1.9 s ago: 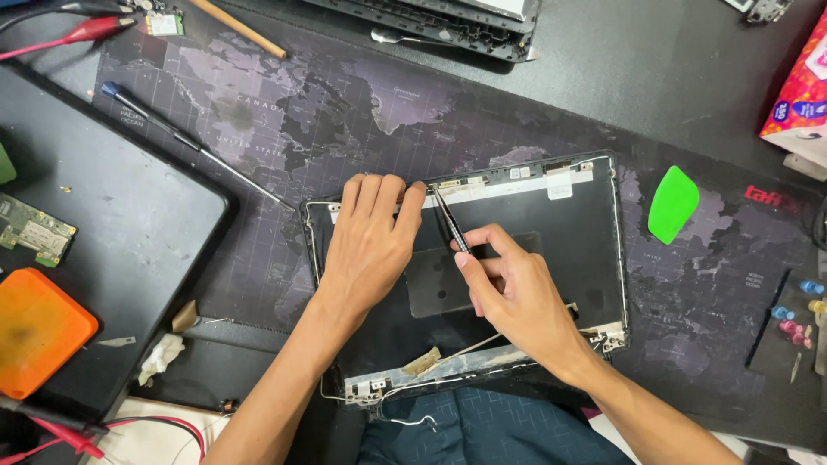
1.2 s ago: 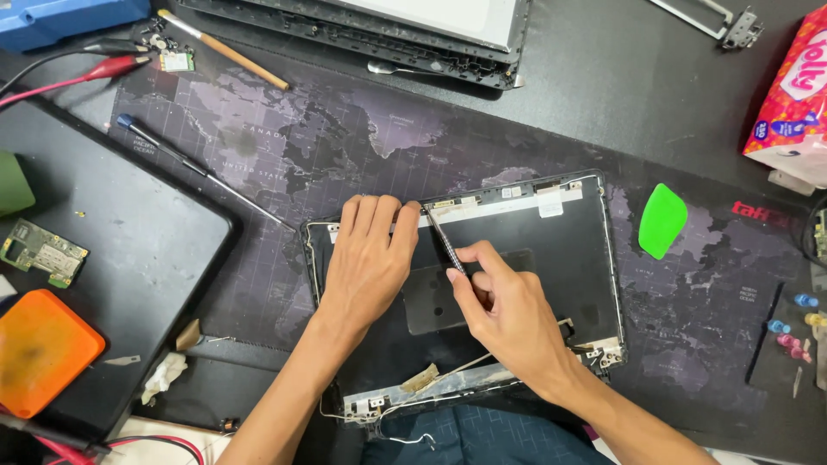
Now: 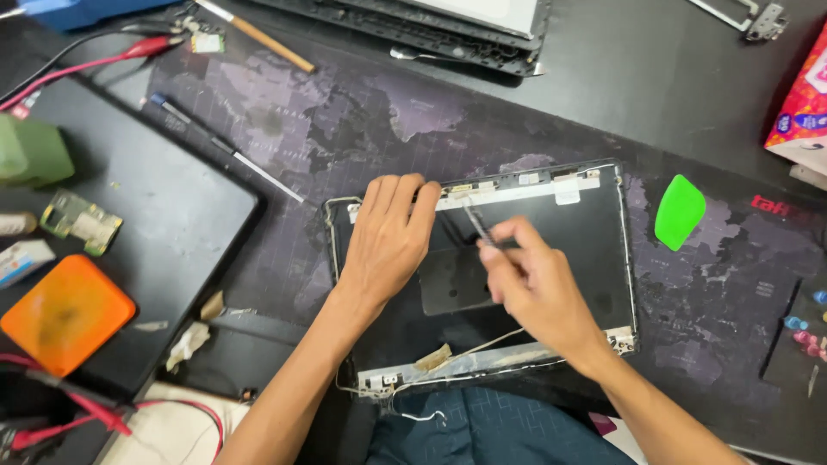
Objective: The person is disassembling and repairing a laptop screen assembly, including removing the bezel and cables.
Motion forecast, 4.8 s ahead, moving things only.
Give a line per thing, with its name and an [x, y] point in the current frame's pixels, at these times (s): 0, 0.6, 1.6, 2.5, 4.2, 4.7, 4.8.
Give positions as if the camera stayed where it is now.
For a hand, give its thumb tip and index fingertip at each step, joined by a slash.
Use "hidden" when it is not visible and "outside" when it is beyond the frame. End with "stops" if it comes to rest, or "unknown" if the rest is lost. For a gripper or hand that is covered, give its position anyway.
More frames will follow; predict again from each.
black laptop lid back cover: [481, 279] [481, 279] [481, 279] [481, 279] [411, 247] [385, 218] [384, 216]
metal tweezers: [482, 230] [478, 338] outside outside [398, 124] hidden hidden
display cable with tan tape: [460, 354] [422, 343] outside outside stops
white antenna wire: [446, 378] [446, 378] [446, 378] [446, 378] [519, 290] [498, 212] [497, 201]
left hand: [425, 209]/[431, 186] [405, 232]/[402, 219] outside [310, 111]/[291, 62] [319, 202]/[325, 205] [278, 216]/[285, 221] [273, 222]/[282, 224]
right hand: [489, 255]/[496, 256] [478, 357]/[484, 342] [538, 46]/[572, 64] outside [430, 166]/[448, 154] unknown

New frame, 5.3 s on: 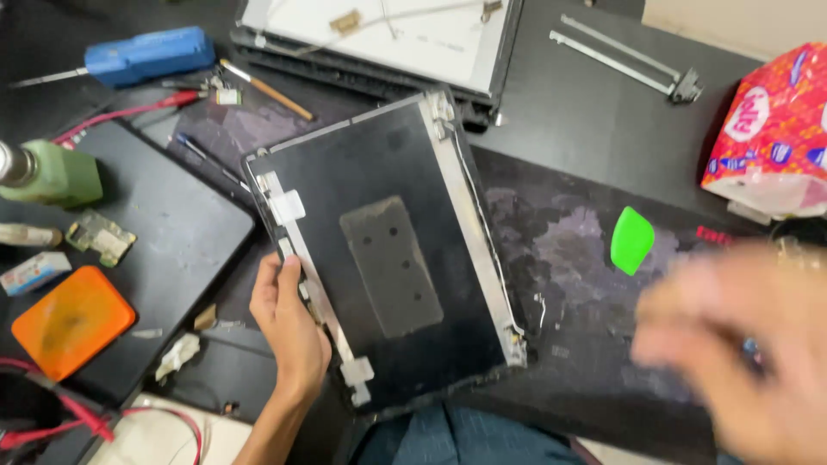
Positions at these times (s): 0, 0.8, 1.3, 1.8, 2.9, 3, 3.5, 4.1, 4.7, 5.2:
black laptop lid back cover: [390, 256] [339, 203] [427, 281] [425, 284] [433, 278] stops
metal tweezers: hidden [606, 211] [570, 218] [609, 193] [564, 187] [563, 188] [556, 196] [568, 186] stops
white antenna wire: [485, 232] [460, 162] [477, 202] [485, 218] [511, 216] stops
left hand: [290, 263]/[302, 262] [241, 256]/[254, 260] [346, 330]/[348, 320] [361, 371]/[316, 328] [489, 217]/[498, 205] [488, 217]/[497, 205] [487, 218]/[496, 206] [514, 278]/[528, 259] [574, 322]/[587, 284] [573, 319]/[588, 287]
right hand: [646, 369]/[651, 357] [593, 231]/[569, 240] [551, 265]/[550, 244] [611, 190]/[598, 155] [552, 201]/[554, 186] [550, 201]/[552, 186] [547, 206]/[549, 193] [555, 195]/[561, 184] stops

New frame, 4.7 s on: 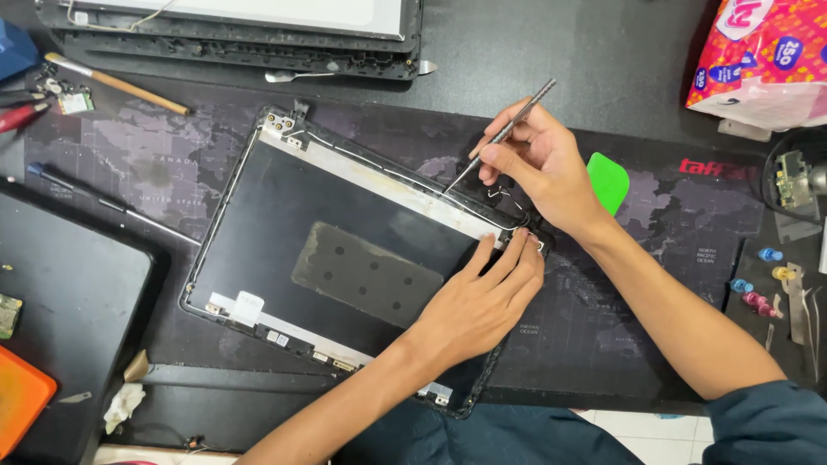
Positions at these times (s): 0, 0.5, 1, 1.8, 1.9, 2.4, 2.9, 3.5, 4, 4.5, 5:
black laptop lid back cover: [366, 262] [366, 262] [366, 262] [366, 262] [366, 262] [366, 262] [366, 262] [366, 262] [384, 286] [376, 333] [380, 354]
metal tweezers: [501, 134] [500, 132] [489, 139] [451, 79] [412, 87] [369, 85] [370, 81] [368, 92] [370, 92] [425, 148] [424, 137]
white antenna wire: [437, 192] [437, 192] [437, 192] [410, 233] [410, 234] [403, 236] [404, 239] [382, 230] [378, 237] [395, 285] [419, 309]
left hand: [526, 297]/[536, 251] [525, 294]/[537, 255] [415, 268]/[427, 240] [381, 231]/[387, 209] [382, 233]/[385, 209] [377, 227]/[379, 204] [377, 231]/[380, 202] [339, 210]/[339, 176] [296, 176]/[218, 124] [263, 244]/[225, 207] [291, 270]/[259, 234]
right hand: [489, 153]/[492, 135] [485, 149]/[490, 132] [476, 156]/[480, 138] [437, 96]/[444, 75] [405, 95]/[411, 75] [356, 107]/[361, 87] [356, 98]/[361, 80] [356, 107]/[360, 90] [361, 104]/[365, 86] [414, 171]/[420, 148] [395, 167]/[411, 133]

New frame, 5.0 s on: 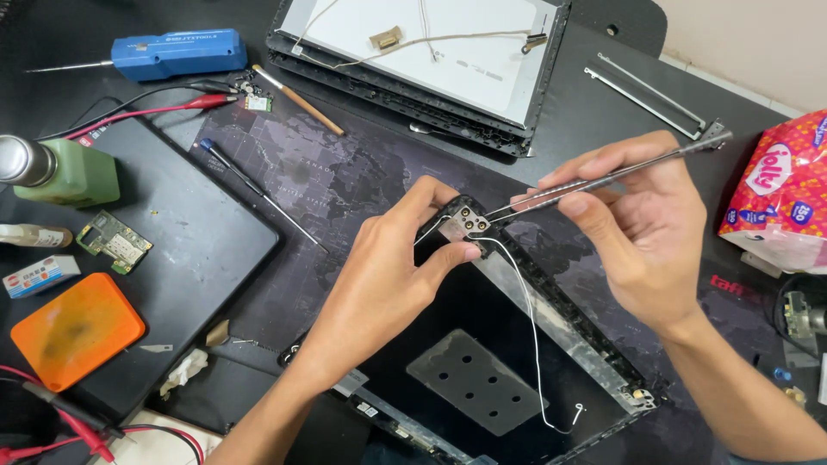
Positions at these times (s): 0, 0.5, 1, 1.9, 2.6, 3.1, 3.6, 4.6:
metal tweezers: [607, 178] [609, 180] [611, 193] [613, 182] [603, 172] [602, 161] [552, 289] [640, 263]
right hand: [574, 194]/[598, 174] [564, 200]/[593, 181] [558, 208]/[588, 189] [557, 201]/[584, 169] [553, 198]/[581, 174] [562, 185]/[584, 163] [563, 318]/[570, 305] [604, 255]/[632, 238]

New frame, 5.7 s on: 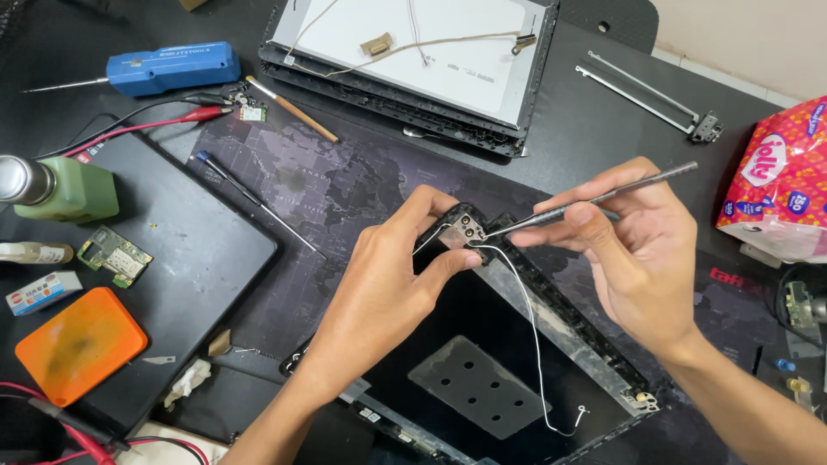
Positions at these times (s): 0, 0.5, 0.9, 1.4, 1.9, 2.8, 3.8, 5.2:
black laptop lid back cover: [474, 362] [475, 362] [473, 364] [476, 366] [475, 355] [460, 352] stops
metal tweezers: [591, 201] [584, 208] [573, 215] [567, 240] [622, 206] [548, 256] [531, 223] [492, 172]
white antenna wire: [532, 322] [533, 322] [533, 324] [537, 326] [519, 310] [497, 319] [497, 319] [516, 273]
left hand: [474, 255]/[454, 224] [473, 252]/[457, 221] [471, 250]/[461, 221] [458, 259]/[483, 216] [450, 228]/[448, 219] [406, 232]/[423, 214] [406, 264]/[419, 221] [408, 262]/[422, 219]
right hand: [580, 210]/[586, 194] [570, 214]/[574, 200] [560, 220]/[565, 208] [547, 251]/[557, 237] [612, 210]/[611, 200] outside [509, 228]/[520, 206] [502, 157]/[496, 158]

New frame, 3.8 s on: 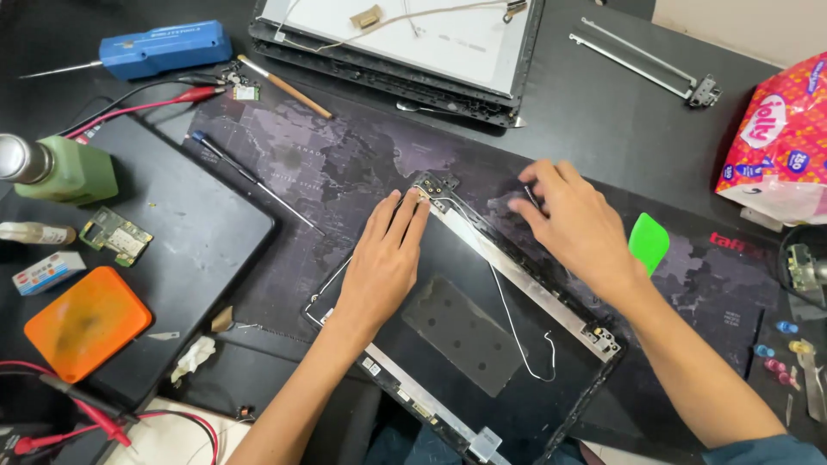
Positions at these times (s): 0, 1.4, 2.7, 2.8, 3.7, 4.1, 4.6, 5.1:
metal tweezers: [534, 200] [495, 149] [463, 203] stops
wooden-handled brush: [286, 87] [286, 87] [286, 87] [286, 87] [286, 87] [297, 81] [524, 145] [494, 156]
white antenna wire: [501, 294] [519, 250] [505, 260] stops
left hand: [411, 243]/[423, 201] [412, 241]/[426, 199] [405, 223]/[407, 190] [407, 225]/[415, 194] [247, 199]/[234, 186] [88, 182]/[51, 170] [424, 232]/[429, 196] [442, 237]/[438, 194]
right hand: [513, 206]/[523, 184] [505, 135]/[499, 136] [524, 164]/[515, 169] [516, 169]/[509, 170] [316, 151]/[325, 127] [287, 88]/[296, 78] [516, 130]/[526, 116] [475, 163]/[480, 152]

